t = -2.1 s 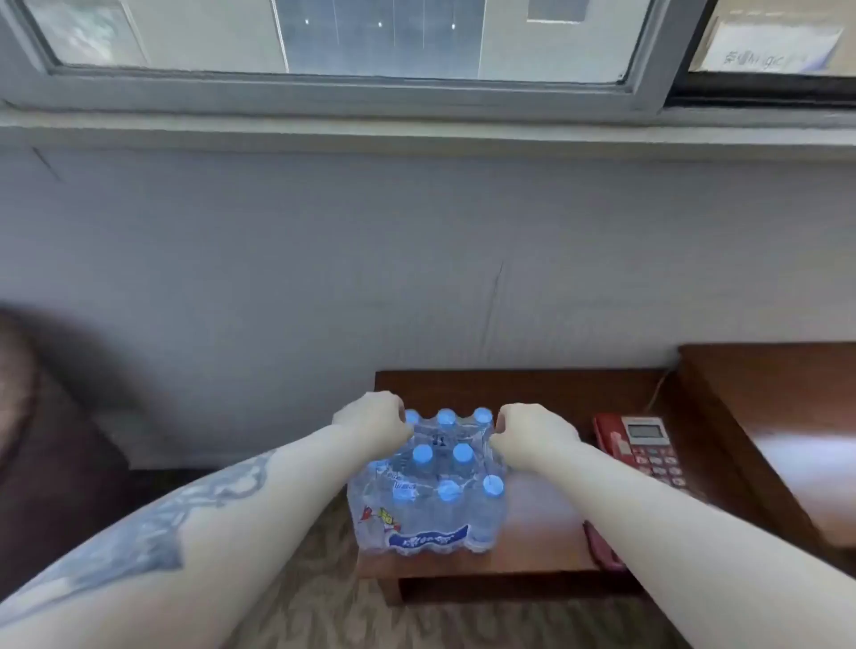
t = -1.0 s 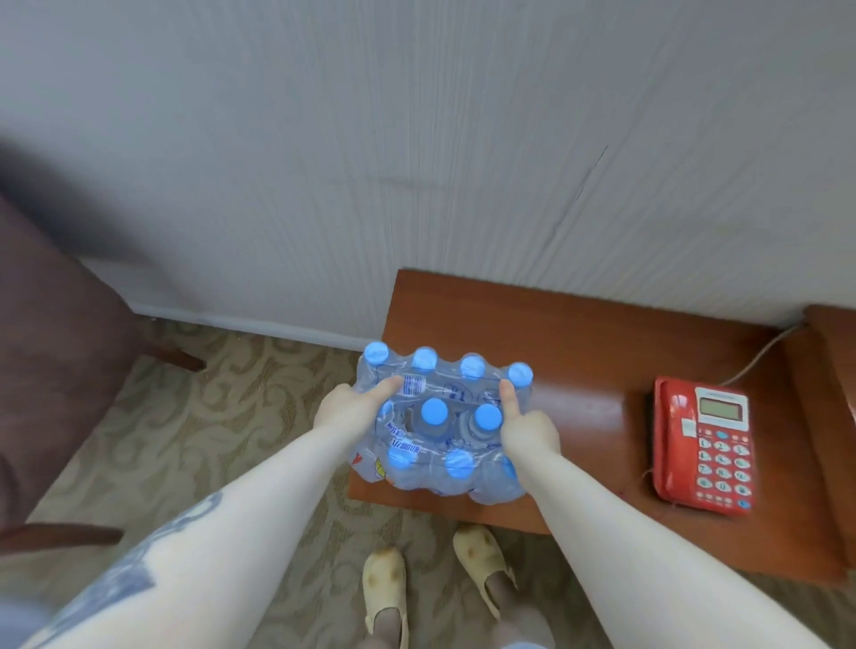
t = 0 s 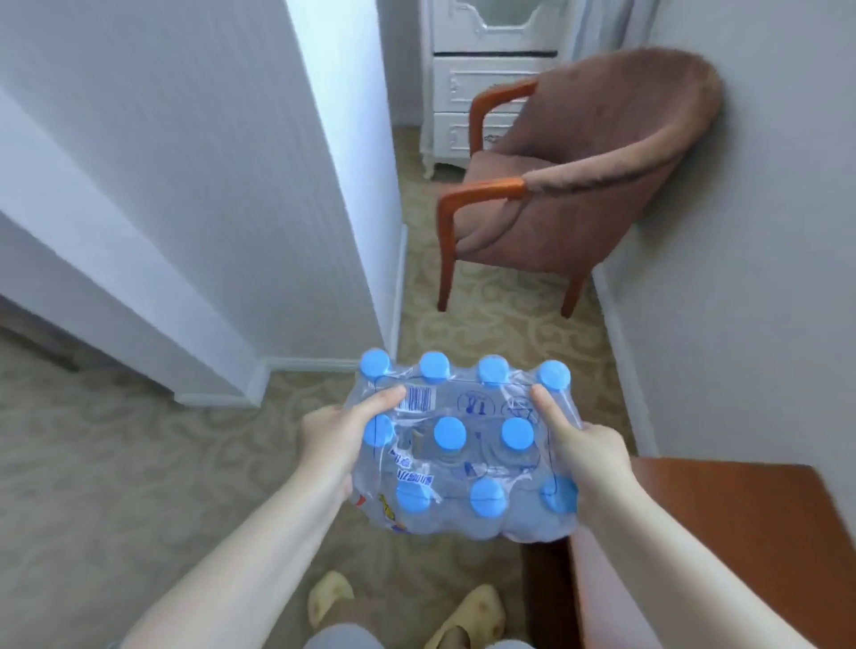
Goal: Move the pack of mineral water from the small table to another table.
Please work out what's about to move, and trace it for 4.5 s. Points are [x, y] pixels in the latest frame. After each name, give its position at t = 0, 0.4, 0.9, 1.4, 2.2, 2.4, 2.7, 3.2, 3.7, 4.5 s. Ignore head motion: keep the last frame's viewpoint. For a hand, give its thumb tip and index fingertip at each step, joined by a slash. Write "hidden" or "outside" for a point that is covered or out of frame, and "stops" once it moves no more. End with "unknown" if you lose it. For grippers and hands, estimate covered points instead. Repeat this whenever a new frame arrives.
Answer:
shrink-wrapped pack of water bottles: [463, 452] [51, 526] outside outside outside outside outside outside outside outside
clear water bottle with blue cap: [448, 444] [6, 537] outside outside outside outside outside outside outside outside
clear water bottle with blue cap: [514, 444] [90, 479] outside outside outside outside outside outside outside outside
left hand: [413, 399]/[389, 411] outside outside outside outside outside outside outside outside outside
right hand: [526, 386]/[536, 430] [1, 420]/[159, 412] outside outside outside outside outside outside outside outside

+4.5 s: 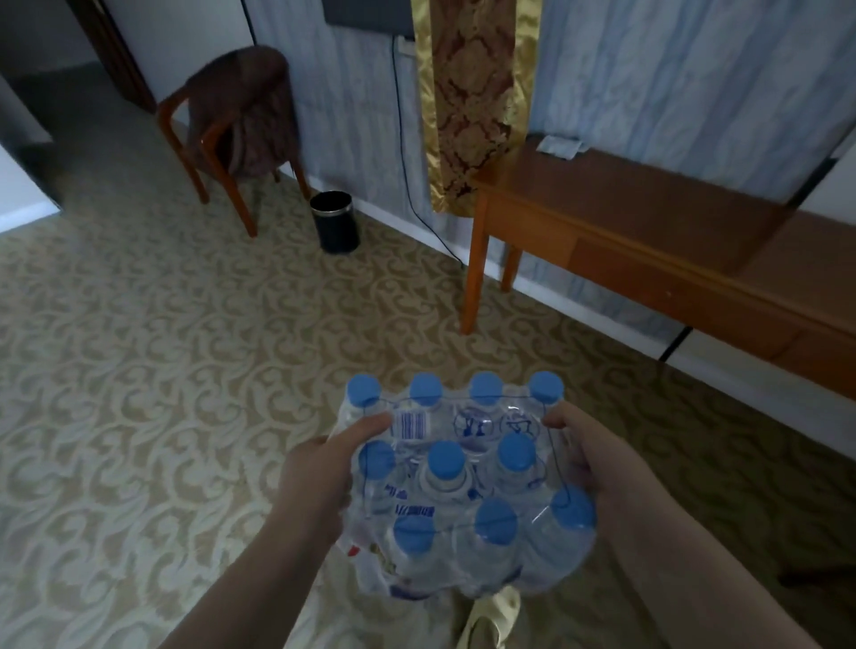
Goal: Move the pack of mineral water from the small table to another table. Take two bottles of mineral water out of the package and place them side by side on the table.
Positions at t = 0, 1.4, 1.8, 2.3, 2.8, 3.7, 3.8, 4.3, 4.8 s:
shrink-wrapped pack of water bottles: [465, 486] [557, 173] [562, 167] [562, 171] [562, 173] stops
clear water bottle with blue cap: [447, 475] [556, 110] [561, 104] [562, 112] [563, 112] [564, 102] [563, 106] [565, 109] [564, 99]
clear water bottle with blue cap: [514, 467] [588, 110] [590, 104] [585, 113] [587, 114] [585, 109] [585, 112] [585, 116] [587, 103]
left hand: [387, 419]/[356, 452] [544, 74]/[536, 93] [551, 76]/[544, 90] [557, 81]/[547, 103] [557, 86]/[549, 102] [573, 100]/[580, 93] [567, 104]/[579, 97] [569, 103]/[574, 100] [576, 97]/[573, 88]
right hand: [533, 423]/[567, 447] [607, 100]/[611, 115] [609, 100]/[616, 105] [602, 100]/[601, 123] [608, 100]/[600, 129] [580, 105]/[589, 96] [578, 109]/[589, 101] [577, 111]/[591, 103] [581, 90]/[599, 89]

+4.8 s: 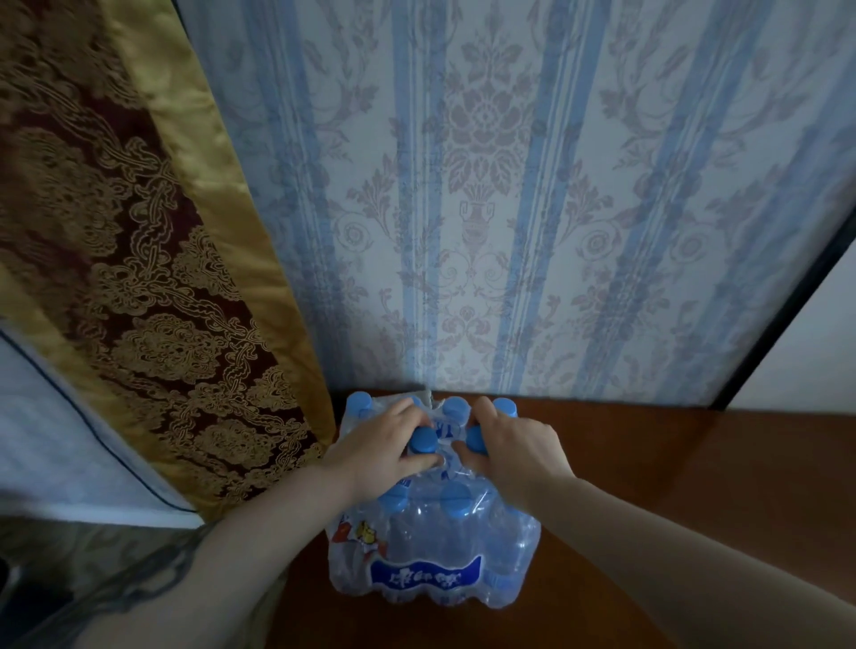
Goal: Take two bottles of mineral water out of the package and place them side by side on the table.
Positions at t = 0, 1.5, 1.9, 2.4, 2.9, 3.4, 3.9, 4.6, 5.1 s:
clear water bottle with blue cap: [423, 468] [410, 450] [414, 449] [415, 418] [459, 338] [570, 345] [661, 401] [623, 358] [617, 362]
clear water bottle with blue cap: [476, 466] [471, 428] [475, 417] [507, 351] [540, 326] [645, 356] [731, 400] [678, 362] [646, 364]
left hand: [446, 458]/[429, 437] [432, 424]/[414, 414] [439, 413]/[416, 402] [433, 351]/[393, 359] [498, 256]/[457, 253] [615, 269]/[574, 262] [670, 347]/[640, 342] [635, 321]/[614, 317] [627, 330]/[606, 325]
right hand: [451, 439]/[480, 421] [449, 359]/[472, 341] [450, 340]/[474, 322] [507, 251]/[542, 249] [532, 220]/[572, 221] [637, 267]/[683, 265] [698, 339]/[734, 334] [665, 320]/[689, 320] [637, 330]/[659, 328]

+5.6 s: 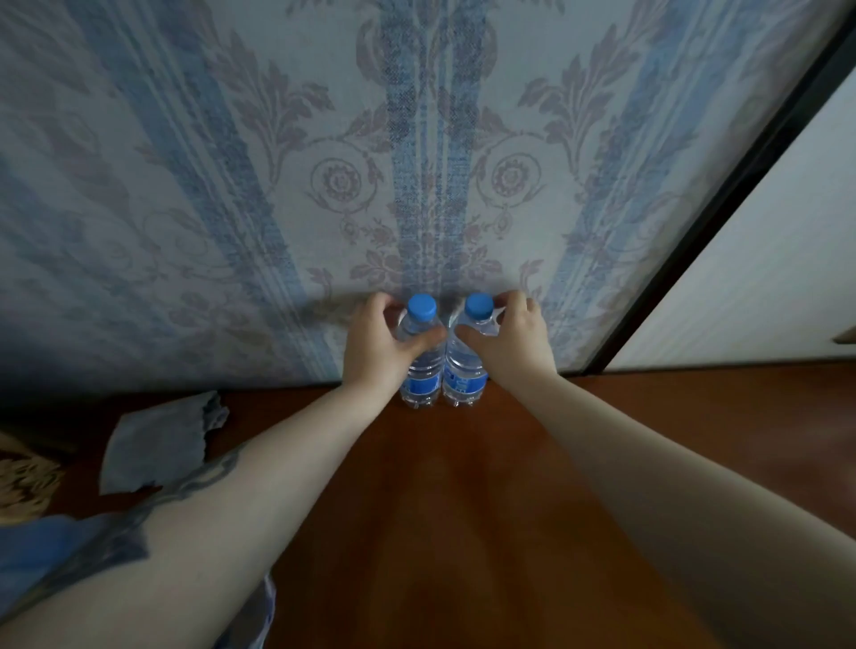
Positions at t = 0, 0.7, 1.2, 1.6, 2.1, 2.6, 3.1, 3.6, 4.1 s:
left hand: [448, 330]/[406, 308] [450, 332]/[413, 319] [445, 333]/[413, 317] [446, 335]/[416, 314] [438, 334]/[416, 309] [439, 334]/[407, 320] [440, 320]/[405, 308] [434, 329]/[410, 295] [430, 331]/[408, 311]

